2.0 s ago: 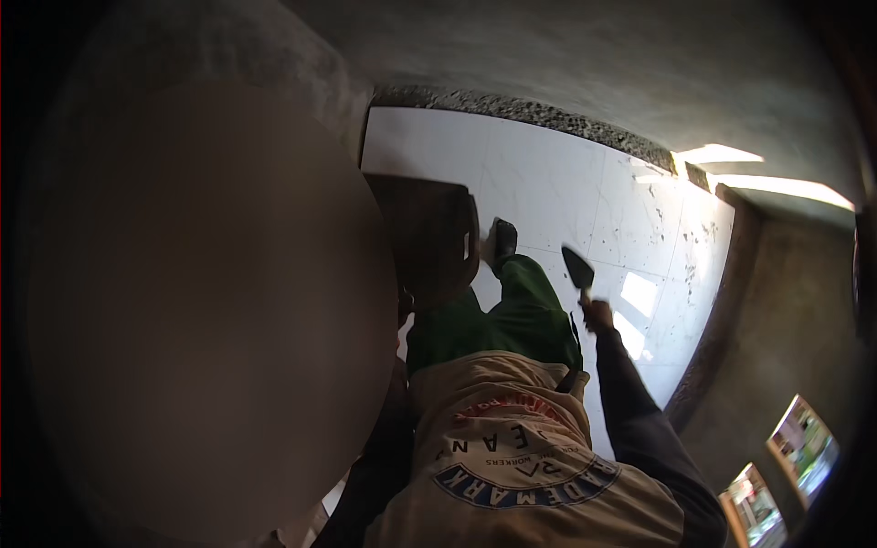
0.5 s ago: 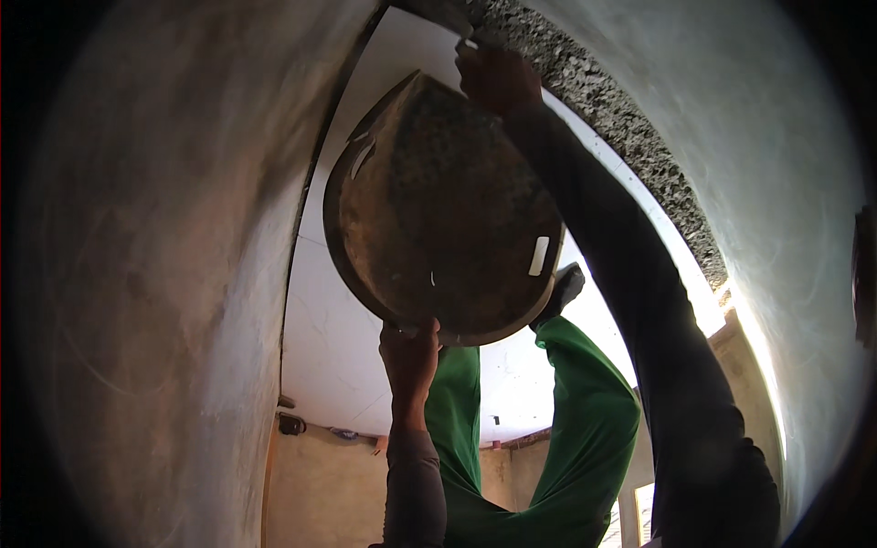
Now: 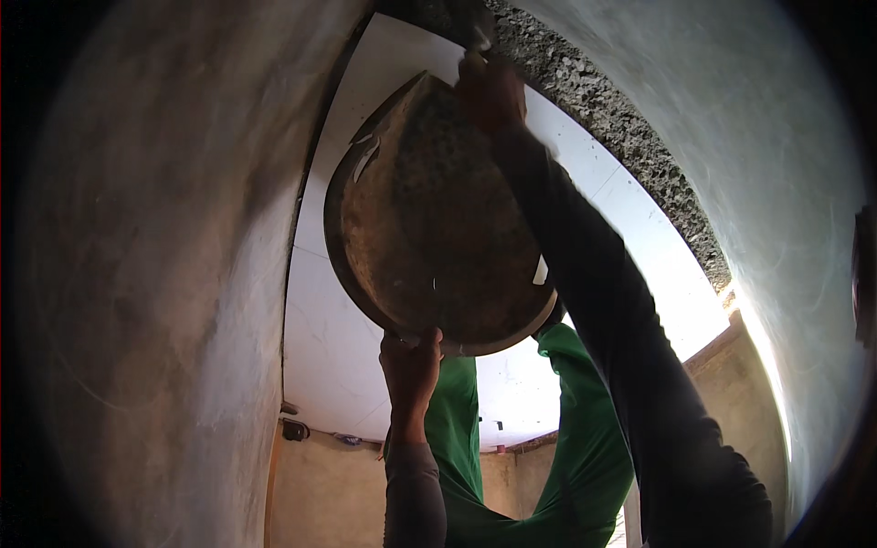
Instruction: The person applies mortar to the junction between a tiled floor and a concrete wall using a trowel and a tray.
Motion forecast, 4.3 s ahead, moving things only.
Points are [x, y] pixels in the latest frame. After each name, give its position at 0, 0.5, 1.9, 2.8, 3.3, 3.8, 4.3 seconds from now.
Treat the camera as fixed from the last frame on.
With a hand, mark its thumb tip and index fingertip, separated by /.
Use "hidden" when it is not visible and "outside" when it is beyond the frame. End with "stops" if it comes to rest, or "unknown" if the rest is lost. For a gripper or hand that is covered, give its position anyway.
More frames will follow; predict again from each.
dark brown scoop tray: [438, 219] [447, 203] [518, 214] [466, 224] [574, 238] stops
wooden-handled steel trowel: [473, 30] [479, 18] [704, 236] [659, 189] [661, 227] [702, 284] [697, 271]
left hand: [437, 329]/[422, 321] [473, 310]/[468, 319] [581, 336]/[567, 332] [495, 316]/[470, 325] [637, 226]/[637, 210] [698, 177]/[691, 167] [687, 171]/[682, 169]
right hand: [453, 64]/[463, 55] [479, 65]/[481, 40] [714, 274]/[713, 267] [672, 226]/[671, 221] [677, 263]/[677, 258] [702, 305]/[704, 301] [701, 292]/[704, 289]

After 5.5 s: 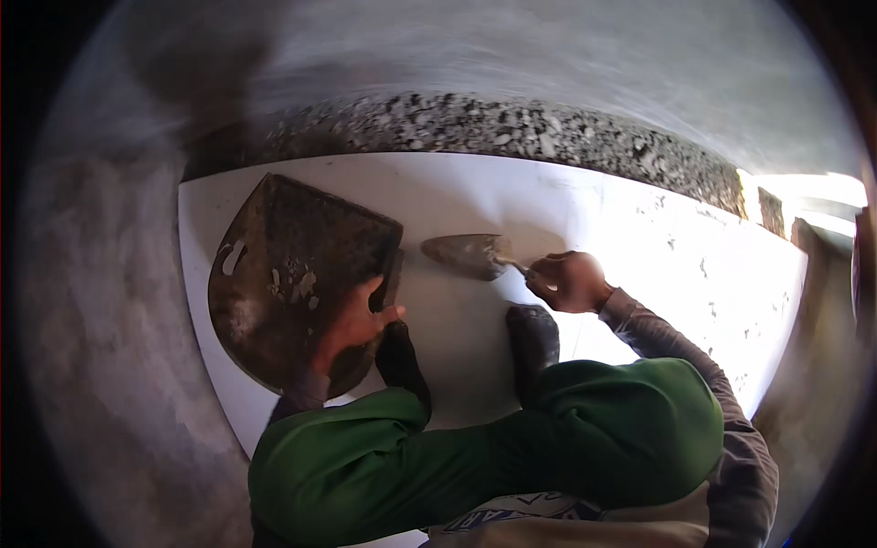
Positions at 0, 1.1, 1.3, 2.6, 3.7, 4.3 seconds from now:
left hand: [387, 306]/[371, 274] [456, 119]/[436, 113] [445, 119]/[431, 112] [447, 88]/[449, 87] [402, 132]/[378, 119] [327, 166]/[321, 146]
right hand: [535, 281]/[536, 273] [493, 123]/[489, 102] [467, 130]/[453, 119] [452, 106]/[466, 85] [493, 157]/[492, 139] [461, 138]/[451, 131]

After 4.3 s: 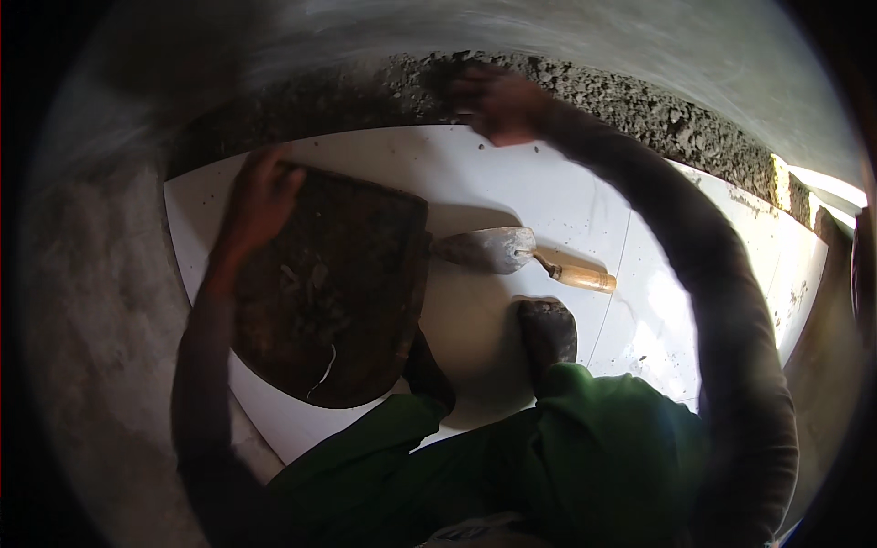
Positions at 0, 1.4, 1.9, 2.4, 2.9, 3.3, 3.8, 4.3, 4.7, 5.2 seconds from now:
left hand: [293, 178]/[282, 150] [296, 275]/[281, 256] [447, 235]/[421, 198] [428, 254]/[416, 216] [381, 248]/[368, 217] [352, 271]/[338, 246] [389, 245]/[374, 222] [451, 238]/[434, 218] [458, 282]/[441, 257] [500, 245]/[490, 208]
right hand: [467, 120]/[454, 111] [640, 121]/[636, 102] [700, 110]/[715, 108] [663, 99]/[682, 94] [732, 135]/[745, 141] [757, 146]/[773, 156] [765, 158]/[780, 160] [783, 180]/[783, 179] [758, 178]/[759, 176] [724, 140]/[746, 137]

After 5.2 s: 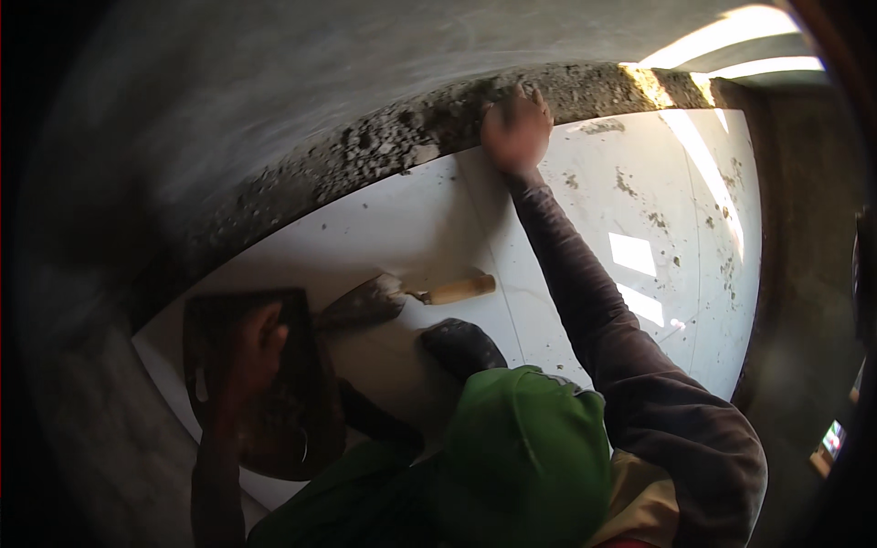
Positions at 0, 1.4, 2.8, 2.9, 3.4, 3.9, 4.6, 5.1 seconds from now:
wooden-handled steel trowel: [400, 296] [400, 296] [417, 175] [400, 153] [467, 144] [515, 125] [516, 110] [520, 126]
left hand: [285, 330]/[279, 306] [207, 414]/[208, 405] [261, 240]/[258, 221] [240, 228]/[235, 211] [264, 214]/[258, 202] [317, 254]/[306, 241] [342, 272]/[328, 261] [341, 280]/[332, 268]
right hand: [485, 112]/[514, 89] [228, 377]/[218, 355] [388, 210]/[379, 205] [374, 191]/[365, 186] [490, 135]/[479, 127] [577, 124]/[568, 112] [583, 126]/[578, 116] [586, 134]/[579, 125]

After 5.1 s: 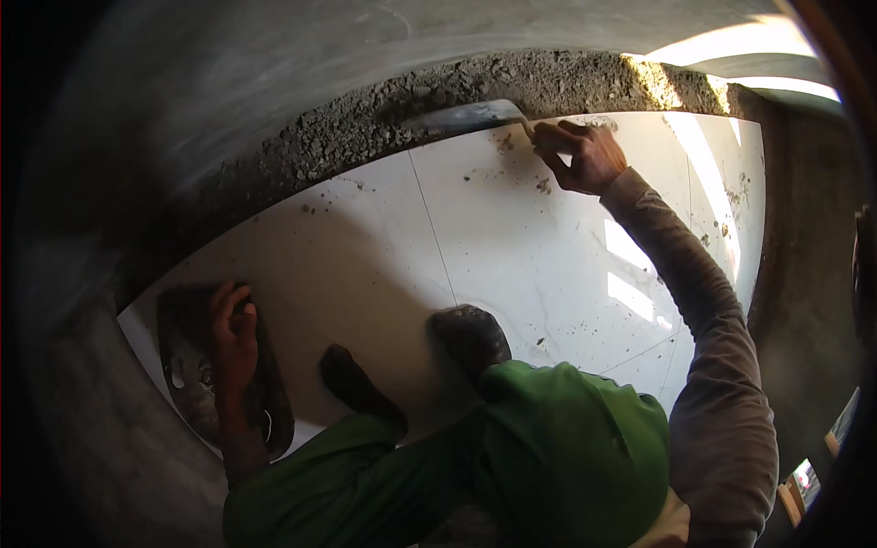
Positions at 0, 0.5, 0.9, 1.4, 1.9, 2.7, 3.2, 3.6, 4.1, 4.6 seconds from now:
wooden-handled steel trowel: [491, 114] [440, 114] [414, 118] [398, 121] [379, 143] [577, 105] [544, 118] [560, 96] [596, 99] [613, 107]
left hand: [248, 307]/[244, 290] [253, 304]/[251, 287] [247, 308]/[244, 292] [244, 310]/[241, 294] [269, 303]/[266, 285] [278, 313]/[274, 294] [285, 326]/[280, 307] [279, 337]/[270, 317] [280, 329]/[271, 309] [287, 336]/[280, 319]
right hand: [546, 146]/[536, 134] [501, 141]/[491, 128] [479, 157]/[468, 144] [461, 161]/[452, 148] [451, 175]/[446, 159] [621, 140]/[621, 133] [593, 140]/[591, 133] [599, 145]/[592, 133] [634, 134]/[632, 128] [645, 133]/[653, 132]

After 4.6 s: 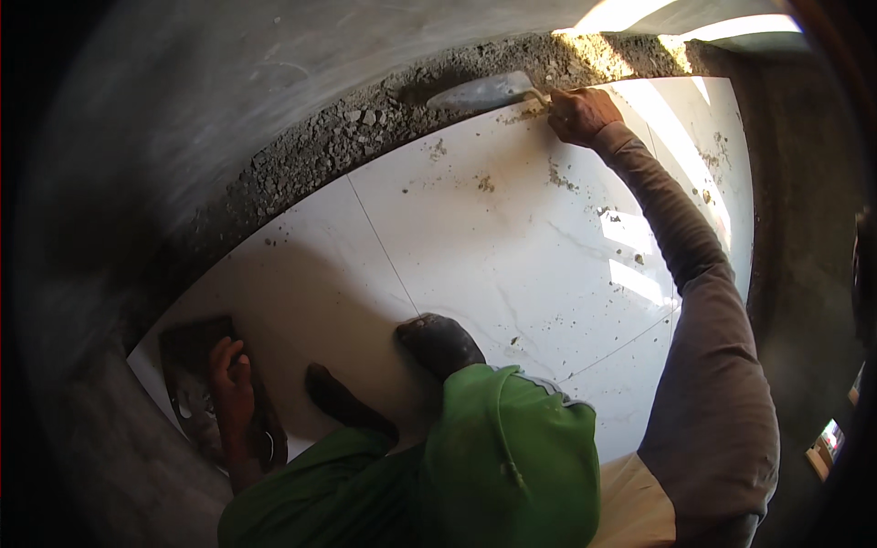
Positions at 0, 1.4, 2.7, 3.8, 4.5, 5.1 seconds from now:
wooden-handled steel trowel: [507, 89] [560, 45] [642, 83] [582, 100] [451, 147] [600, 49]
left hand: [240, 355]/[236, 341] [241, 345]/[235, 332] [233, 370]/[225, 354] [242, 354]/[236, 327] [236, 346]/[232, 318] [249, 333]/[245, 309]
right hand: [553, 107]/[562, 103] [593, 78]/[596, 80] [616, 105]/[614, 113] [539, 125]/[539, 139] [429, 216]/[435, 223] [557, 69]/[568, 76]

